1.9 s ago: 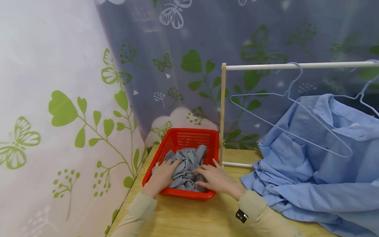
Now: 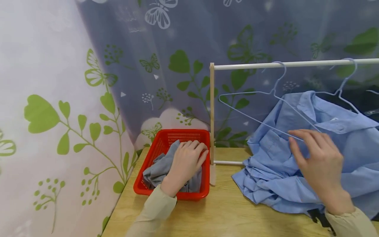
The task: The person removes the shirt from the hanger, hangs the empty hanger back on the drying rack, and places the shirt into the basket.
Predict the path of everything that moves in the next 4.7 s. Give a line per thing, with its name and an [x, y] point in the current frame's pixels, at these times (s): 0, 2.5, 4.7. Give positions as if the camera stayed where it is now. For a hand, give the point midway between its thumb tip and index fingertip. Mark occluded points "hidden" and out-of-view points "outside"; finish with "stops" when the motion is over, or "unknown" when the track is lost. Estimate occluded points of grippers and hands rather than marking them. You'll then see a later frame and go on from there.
light blue shirt: [305, 155] [310, 169] hidden
light blue wire hanger: [336, 111] [338, 140] hidden
left hand: [206, 149] [211, 131] [211, 131]
right hand: [285, 134] [369, 167] unknown

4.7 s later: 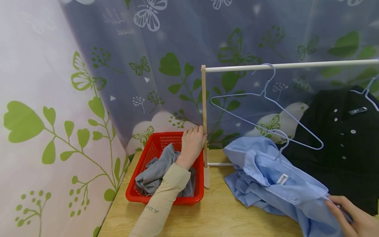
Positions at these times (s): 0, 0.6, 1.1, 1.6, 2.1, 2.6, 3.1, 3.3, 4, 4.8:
light blue shirt: hidden [270, 189] [268, 190] [269, 189] [270, 188] [271, 188] [267, 185] [260, 184] [249, 185] [245, 187]
light blue wire hanger: hidden [267, 177] [265, 177] [265, 176] [268, 171] [267, 163] [267, 150] [260, 149] [242, 156] [232, 162]
left hand: [203, 133] [203, 133] [204, 134] [212, 148] [214, 154] [209, 155] [193, 155] [188, 157] [181, 162] [188, 165]

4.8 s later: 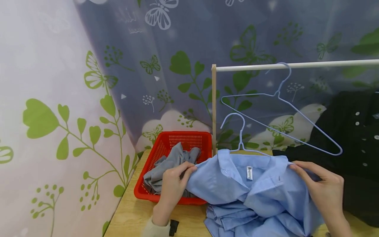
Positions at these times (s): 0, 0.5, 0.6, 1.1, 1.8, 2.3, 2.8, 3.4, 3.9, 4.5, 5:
light blue shirt: [255, 191] [254, 192] [255, 192] [254, 193] [259, 190] [259, 191] [259, 196] [260, 195] [256, 191] [252, 193] [250, 201]
light blue wire hanger: [242, 165] [240, 165] [238, 165] [233, 171] [224, 168] [224, 168] [230, 173] [223, 169] [221, 164] [223, 164] [232, 171]
left hand: [196, 166] [204, 162] [207, 161] [213, 161] [206, 157] [207, 157] [212, 161] [206, 158] [204, 156] [204, 156] [214, 160]
right hand: [288, 162] [285, 161] [285, 162] [281, 163] [310, 157] [303, 154] [290, 175] [302, 181] [305, 162] [280, 168] [285, 161]

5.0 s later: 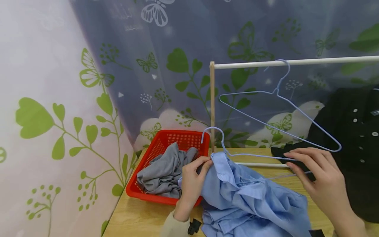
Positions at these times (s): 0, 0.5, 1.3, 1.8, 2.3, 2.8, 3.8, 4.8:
light blue wire hanger: [230, 169] [239, 175] [294, 159] [283, 138] [274, 118] [266, 101] [253, 114] [250, 116]
left hand: [213, 159] [216, 162] [208, 158] [204, 157] [207, 158] [208, 159] [211, 160] [243, 191]
right hand: [284, 159] [265, 162] [328, 147] unknown

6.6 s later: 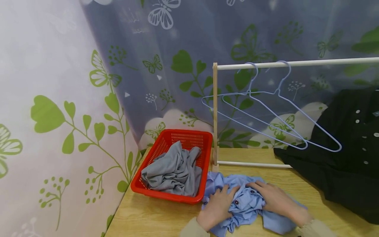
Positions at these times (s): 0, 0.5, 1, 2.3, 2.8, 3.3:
light blue shirt: [246, 203] [247, 197] [238, 164] [182, 169] [185, 168] [191, 165]
left hand: [235, 197] [234, 188] [222, 160] [175, 169] [183, 168] [191, 166]
right hand: [249, 193] [256, 180] [244, 151] [186, 189] [197, 184] [206, 175]

